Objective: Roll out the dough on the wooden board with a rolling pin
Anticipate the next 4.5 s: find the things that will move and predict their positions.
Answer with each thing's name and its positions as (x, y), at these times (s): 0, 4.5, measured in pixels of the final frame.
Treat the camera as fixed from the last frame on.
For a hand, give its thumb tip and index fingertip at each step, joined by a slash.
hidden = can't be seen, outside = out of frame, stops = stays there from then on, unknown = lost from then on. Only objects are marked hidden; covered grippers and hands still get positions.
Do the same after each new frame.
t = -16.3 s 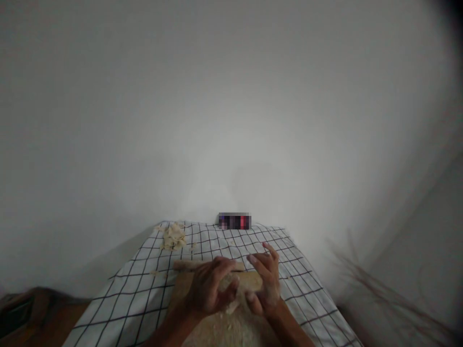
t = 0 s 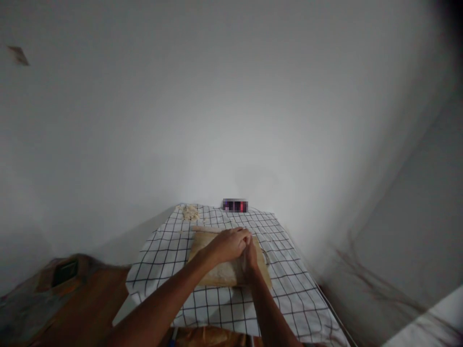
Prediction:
ball of pale dough: (244, 251) (231, 252)
left hand: (245, 244)/(250, 248) (235, 254)/(236, 244)
right hand: (247, 234)/(237, 238) (248, 232)/(245, 245)

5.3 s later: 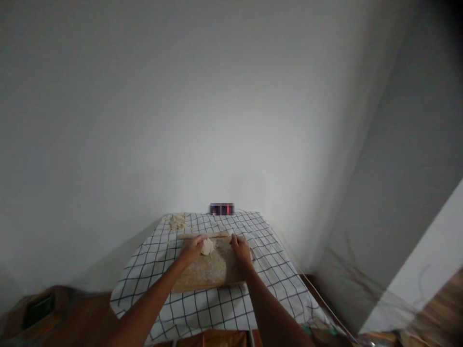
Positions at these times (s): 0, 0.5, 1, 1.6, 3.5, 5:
ball of pale dough: (213, 250) (209, 246) (218, 257) (218, 258) (219, 258) hidden

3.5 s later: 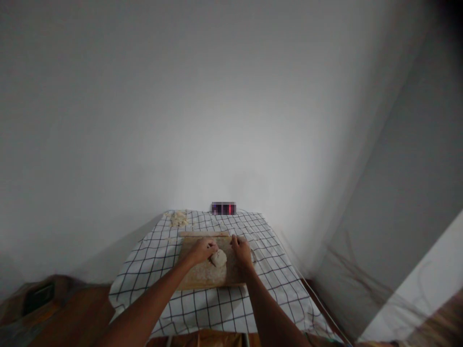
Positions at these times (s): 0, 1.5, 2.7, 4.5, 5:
ball of pale dough: (218, 257) hidden hidden (216, 253) (216, 248)

